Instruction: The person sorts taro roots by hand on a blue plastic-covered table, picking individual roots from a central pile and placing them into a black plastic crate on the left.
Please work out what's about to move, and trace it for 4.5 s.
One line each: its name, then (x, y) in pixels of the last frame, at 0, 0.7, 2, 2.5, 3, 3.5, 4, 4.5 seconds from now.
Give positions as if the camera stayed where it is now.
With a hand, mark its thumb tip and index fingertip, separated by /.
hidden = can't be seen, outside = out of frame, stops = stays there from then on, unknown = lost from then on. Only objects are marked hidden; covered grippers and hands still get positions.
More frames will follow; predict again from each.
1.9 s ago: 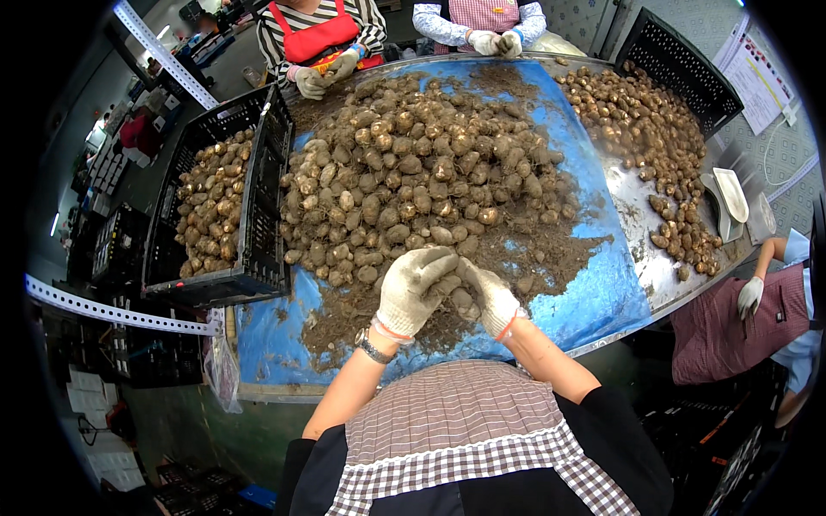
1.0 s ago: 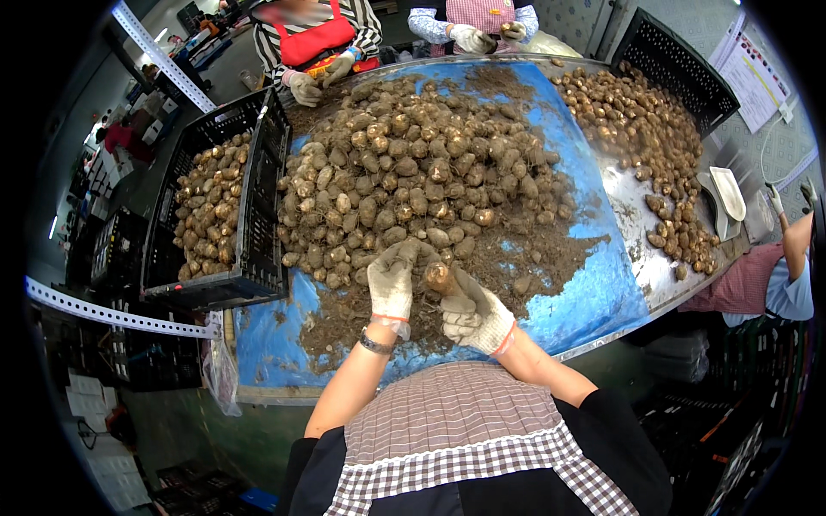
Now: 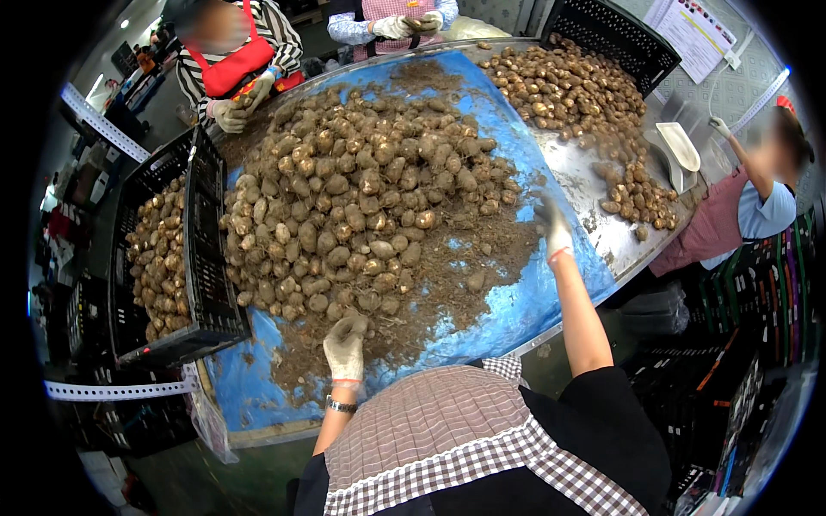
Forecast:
taro root with pale tip: hidden hidden (467, 207) (421, 271) (404, 290) (403, 297) (402, 303) (397, 300)
left hand: (359, 327)/(359, 318) (376, 333)/(380, 322) (375, 336)/(379, 331) (402, 301)/(382, 269) (399, 301)/(398, 276) (399, 310)/(396, 283) (400, 310)/(400, 293) (399, 309)/(396, 293)
right hand: (553, 201)/(544, 199) (429, 269)/(432, 250) (458, 224)/(463, 204) (430, 270)/(416, 255) (421, 265)/(415, 260) (426, 267)/(421, 258) (412, 280)/(406, 274) (404, 282)/(392, 288)

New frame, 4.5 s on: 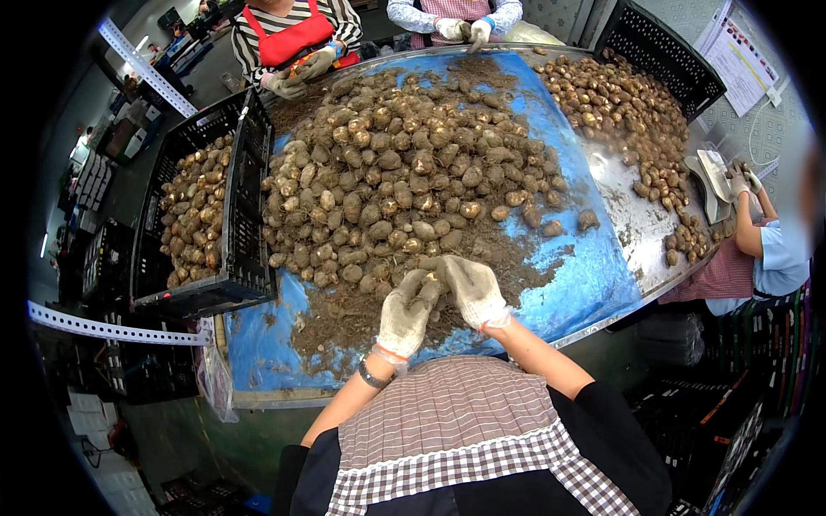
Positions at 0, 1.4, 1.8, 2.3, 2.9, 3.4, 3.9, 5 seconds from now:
oval brown taro root: (551, 228) (551, 228) (551, 228) (551, 228) (551, 228) (551, 227) (457, 269) (426, 281)
left hand: (436, 287)/(434, 272) (434, 269)/(431, 262) (426, 262)/(434, 264) (427, 258)/(432, 267) (425, 294)/(419, 276) (432, 295)/(428, 284) (458, 277)/(455, 259) (430, 272)/(421, 266)
right hand: (445, 261)/(431, 267) (436, 246)/(419, 253) (427, 257)/(427, 229) (442, 258)/(436, 232) (598, 217)/(587, 216) (542, 228)/(545, 220) (462, 248)/(450, 235) (426, 251)/(417, 255)

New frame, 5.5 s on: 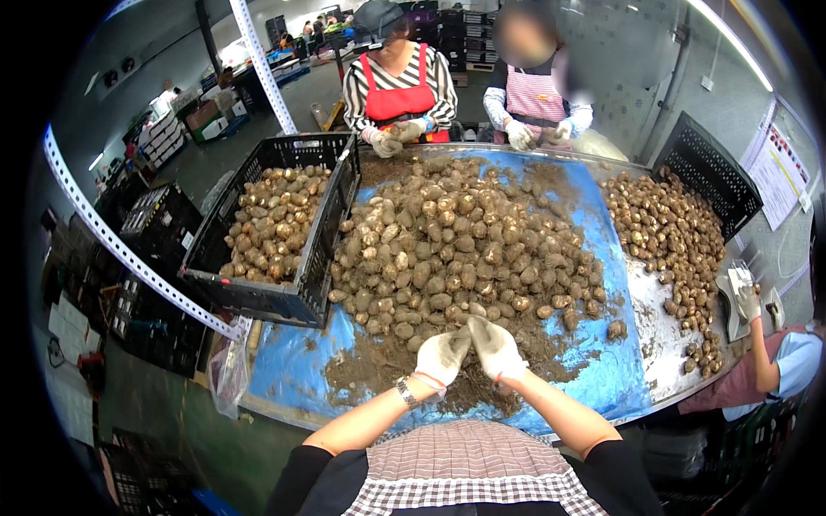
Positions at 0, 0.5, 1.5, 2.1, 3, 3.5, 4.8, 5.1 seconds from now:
oval brown taro root: (467, 339) (466, 343) (485, 335) hidden hidden hidden hidden hidden
elongated hairy taro root: (570, 319) (570, 319) (570, 319) (570, 319) (502, 357) (472, 334) (471, 341) (489, 335)
left hand: (471, 341)/(469, 338) (468, 328)/(476, 349) (476, 328)/(479, 331) (455, 358)/(454, 361) (505, 348)/(499, 338) (465, 322)/(470, 345) (464, 313)/(479, 340) (473, 332)/(478, 327)
right hand: (471, 326)/(467, 317) (467, 328)/(467, 313) (480, 347)/(483, 323) (610, 326)/(602, 321) (508, 338)/(494, 340) (473, 327)/(467, 310) (485, 324)/(479, 305) (510, 311)/(485, 309)

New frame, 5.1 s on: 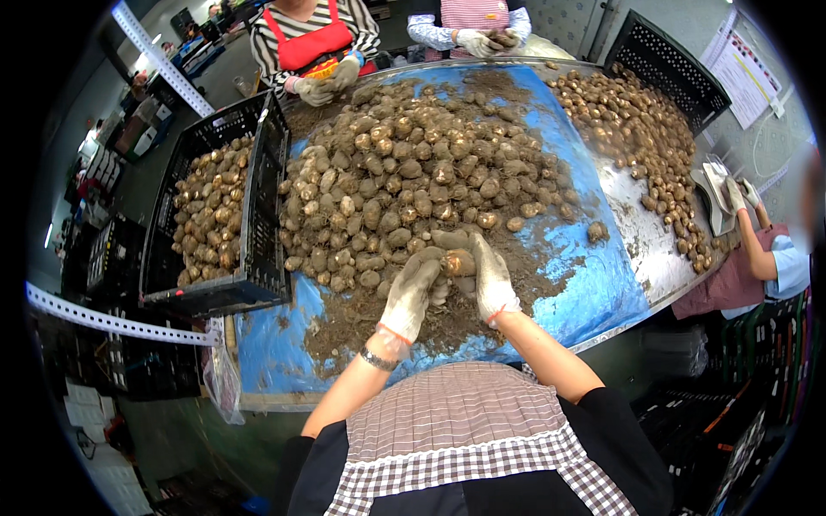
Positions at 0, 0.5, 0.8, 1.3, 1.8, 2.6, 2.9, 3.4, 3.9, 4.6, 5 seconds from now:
elongated hairy taro root: (458, 263) (450, 273) (453, 272) (451, 277) (448, 277) (448, 281) (454, 285) (457, 278) (458, 285) (466, 289) (460, 286)
left hand: (439, 265)/(443, 257) (455, 287)/(445, 254) (457, 287)/(444, 258) (457, 290)/(445, 264) (453, 290)/(440, 260) (458, 293)/(448, 265) (458, 294)/(447, 267) (458, 292)/(452, 267) (462, 298)/(453, 269) stops
right hand: (474, 233)/(446, 236) (451, 274)/(447, 257) (476, 250)/(475, 251) (462, 264)/(460, 258) (465, 263)/(461, 258) (464, 263)/(462, 251) (460, 261)/(456, 257) (470, 264)/(464, 260) (461, 268)/(463, 270) (463, 259)/(463, 261) (469, 267)/(464, 266)

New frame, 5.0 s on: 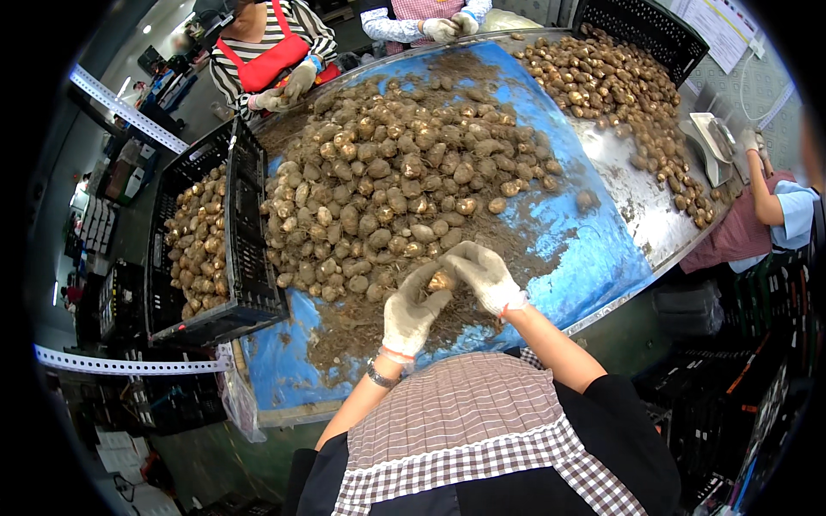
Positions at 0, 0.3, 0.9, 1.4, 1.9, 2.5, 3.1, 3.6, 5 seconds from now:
left hand: (449, 293)/(437, 265) (442, 284)/(434, 265) (454, 294)/(446, 274) (458, 296)/(441, 275) (459, 299)/(444, 276) (441, 280)/(443, 282) (444, 282)/(439, 284) (441, 282)/(435, 282) (457, 298)/(449, 278)
right hand: (449, 260)/(446, 258) (451, 253)/(447, 252) (446, 251)/(448, 258) (444, 255)/(453, 262) (443, 254)/(443, 252) (451, 257)/(447, 249) (451, 255)/(451, 247) (453, 244)/(453, 240) (441, 255)/(443, 249)

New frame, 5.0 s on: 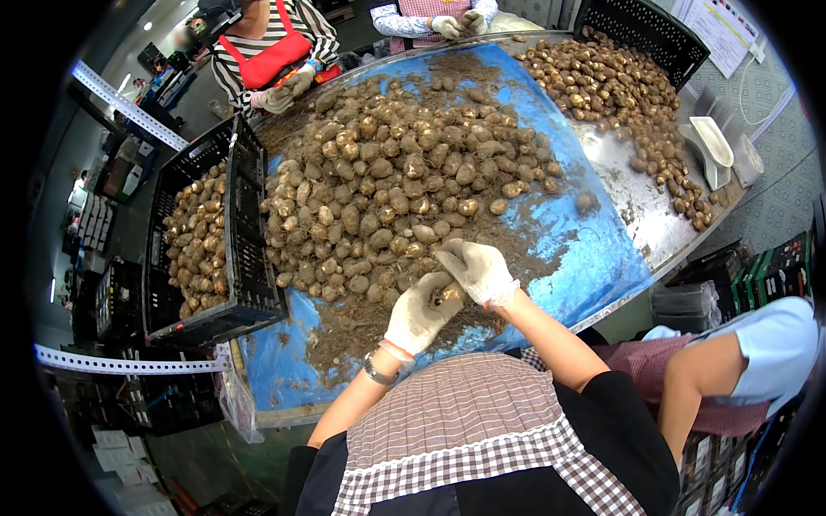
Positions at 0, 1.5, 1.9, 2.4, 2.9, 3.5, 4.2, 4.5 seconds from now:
elongated hairy taro root: (450, 293) (440, 267) (444, 270) (466, 259) hidden hidden hidden hidden
large round taro root: (586, 203) (586, 203) (586, 203) (586, 203) (594, 193) (576, 212) (439, 286) (444, 277)
left hand: (459, 299)/(450, 279) (435, 280)/(421, 257) (432, 275)/(427, 266) (456, 298)/(456, 286) (431, 299)/(427, 284) (459, 282)/(446, 262) (478, 273)/(462, 270) (480, 271)/(470, 267)
right hand: (443, 257)/(445, 250) (450, 265)/(439, 248) (456, 268)/(445, 254) (479, 256)/(475, 245) (582, 197)/(593, 182) (584, 199)/(574, 197) (464, 241)/(459, 244) (475, 227)/(469, 234)

